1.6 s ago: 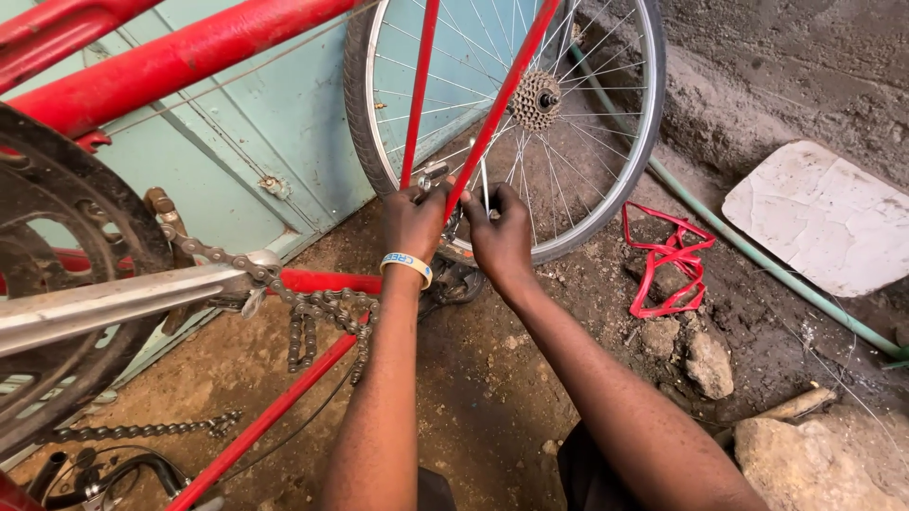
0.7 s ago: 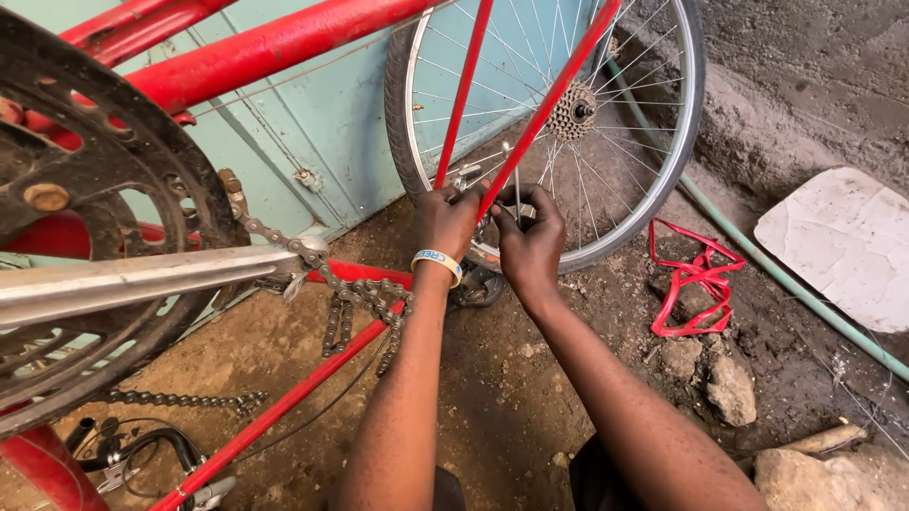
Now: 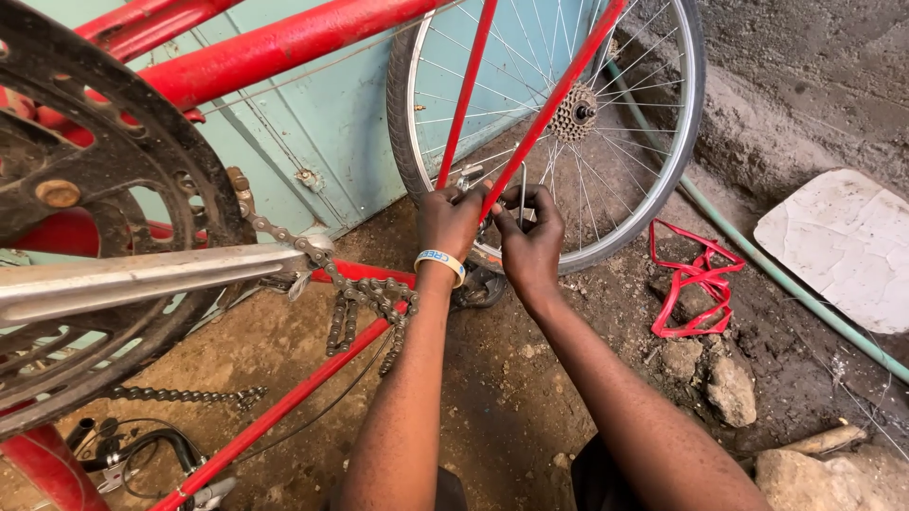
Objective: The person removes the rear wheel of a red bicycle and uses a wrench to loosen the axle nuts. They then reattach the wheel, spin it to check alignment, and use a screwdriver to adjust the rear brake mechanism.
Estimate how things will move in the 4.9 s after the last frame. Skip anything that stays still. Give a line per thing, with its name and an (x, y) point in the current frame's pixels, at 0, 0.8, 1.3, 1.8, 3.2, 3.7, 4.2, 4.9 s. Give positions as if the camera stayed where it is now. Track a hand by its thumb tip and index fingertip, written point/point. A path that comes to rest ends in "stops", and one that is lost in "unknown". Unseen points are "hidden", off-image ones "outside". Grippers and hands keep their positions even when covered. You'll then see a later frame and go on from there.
silver offset ring wrench: (523, 192) (522, 190) (523, 189) (542, 179) (898, 240) (750, 314) (569, 403) (404, 454)
white rectangular board: (838, 250) (838, 250) (838, 250) (838, 250) (854, 255) (722, 342) (550, 456) outside
left hand: (482, 189)/(478, 216) (481, 186)/(477, 215) (480, 189)/(482, 213) (445, 190)/(468, 190) unknown
right hand: (494, 205)/(506, 194) (494, 202)/(505, 202) (486, 204)/(496, 201) (506, 200)/(514, 194) outside unknown

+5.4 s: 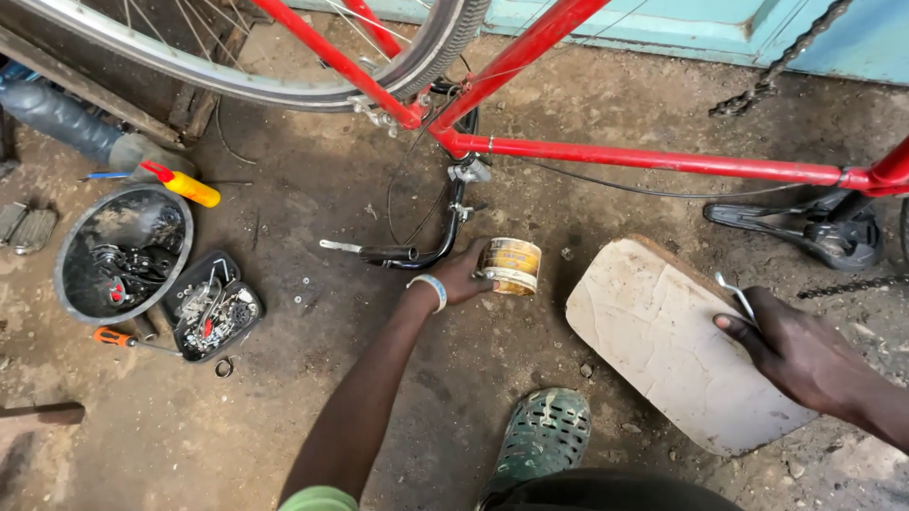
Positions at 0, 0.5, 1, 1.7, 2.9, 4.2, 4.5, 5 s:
silver offset ring wrench: (736, 295) (716, 300) (463, 271) (621, 303) (772, 342) (709, 357) (704, 366) (645, 378)
silver double-ended ring wrench: (412, 370) (378, 402) (268, 430) (330, 362) (382, 345) (398, 298) (436, 326) (436, 326)
white rectangular board: (685, 345) (662, 351) (464, 335) (454, 330) stops
small yellow grease tub: (510, 265) (430, 356) (297, 352) stops
left hand: (496, 288)/(495, 240) (412, 365)/(387, 384) (280, 364)/(283, 391) (346, 361)/(353, 348) (372, 329)/(365, 323) (395, 317)/(393, 293) (401, 329)/(397, 309) (498, 375)/(492, 360)
right hand: (721, 322)/(748, 327) (701, 325)/(707, 308) (460, 291)/(467, 283) (632, 319)/(621, 305) (774, 351)/(768, 361) (730, 376)/(719, 374) (715, 382)/(716, 383) (673, 398)/(656, 397)

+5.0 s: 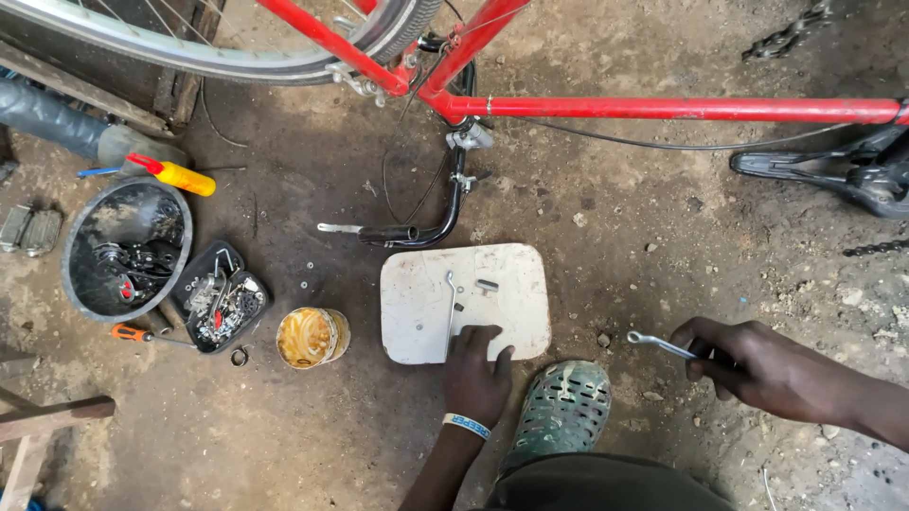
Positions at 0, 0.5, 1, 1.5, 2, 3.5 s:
silver offset ring wrench: (662, 345) (659, 355) (664, 354) (653, 351) (615, 321) hidden
silver double-ended ring wrench: (450, 309) (422, 313) (431, 329) (433, 327) (443, 313) (535, 276)
left hand: (509, 348)/(502, 333) (432, 341)/(423, 317) (417, 320)/(409, 319) (441, 367)/(431, 359) (453, 355)/(441, 343) unknown
right hand: (692, 365)/(674, 364) (687, 369)/(684, 375) (694, 367)/(688, 375) (683, 363)/(679, 370) (643, 345)/(631, 335) outside

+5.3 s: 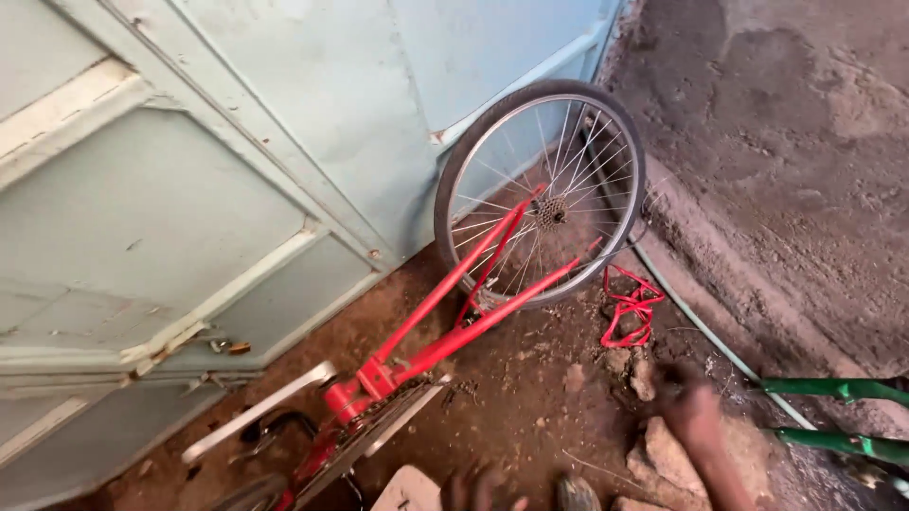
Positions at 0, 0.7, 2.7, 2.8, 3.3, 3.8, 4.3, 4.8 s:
rear bicycle wheel with sprockets: (541, 197) (541, 198) (670, 109) (612, 159) (569, 204) (601, 234) (579, 218) (574, 223)
left hand: (539, 479)/(508, 446) (519, 260)/(461, 238) outside/(44, 301) unknown
right hand: (648, 373)/(651, 364) (505, 138)/(502, 95) unknown

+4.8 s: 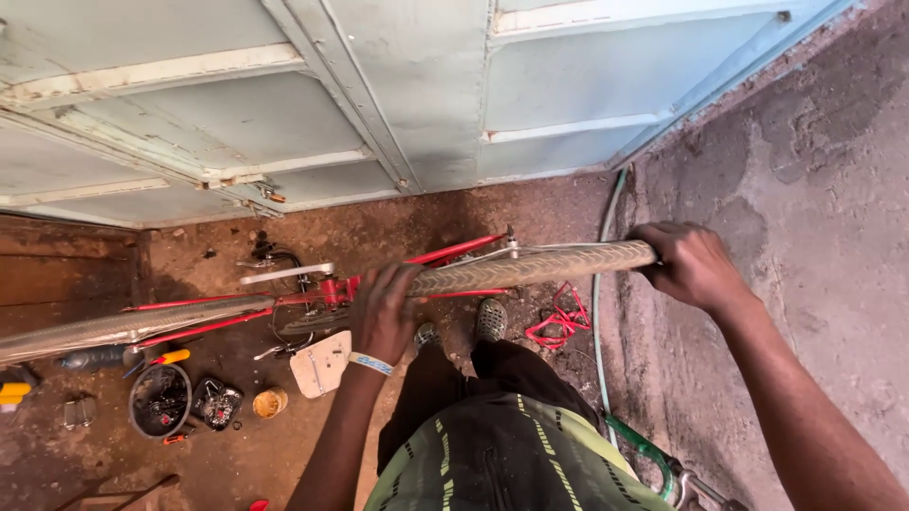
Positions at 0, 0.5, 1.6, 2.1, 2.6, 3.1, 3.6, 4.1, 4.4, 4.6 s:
rear bicycle wheel with sprockets: (523, 265) (513, 271) (480, 279) (476, 275) (495, 279) (487, 268) (493, 267) (496, 270) (503, 273) (508, 283)
left hand: (409, 300)/(421, 272) (416, 305)/(440, 269) (330, 334)/(313, 312) (334, 312)/(323, 297) (355, 321)/(332, 294) (366, 309)/(372, 289) (361, 312)/(372, 286) (364, 326)/(374, 290) (370, 324)/(377, 294) (372, 322)/(377, 298)
right hand: (635, 269)/(635, 248) (655, 257)/(641, 241) (508, 302)/(510, 254) (495, 275)/(497, 269) (563, 290)/(547, 293) (559, 284)/(546, 284) (581, 290)/(553, 276) (565, 290)/(552, 291) (559, 298)/(551, 299) (580, 322)/(558, 303)

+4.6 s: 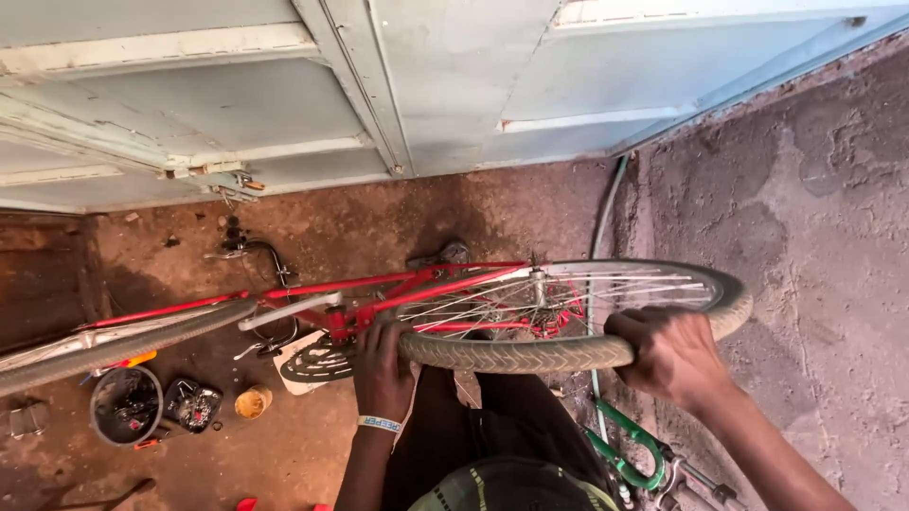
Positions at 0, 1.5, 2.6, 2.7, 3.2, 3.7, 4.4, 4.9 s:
rear bicycle wheel with sprockets: (560, 315) (552, 300) (556, 297) (557, 297) (575, 284) (586, 293) (583, 314) (586, 381)
red bicycle frame: (341, 321) (353, 306) (340, 303) (340, 303) (340, 303) (340, 303) (323, 316) (339, 307)
left hand: (403, 356)/(411, 333) (346, 318)/(327, 288) (475, 348)/(464, 308) (521, 365)/(509, 324) (529, 344)/(507, 313) (536, 359)/(507, 333) (397, 378)/(372, 371) (357, 366)/(356, 344)
right hand: (637, 359)/(612, 336) (588, 344)/(589, 324) (583, 345)/(590, 322) (583, 347)/(588, 320) (676, 358)/(715, 294) (760, 345)/(775, 331) (684, 338)/(680, 329) (719, 351)/(717, 338)

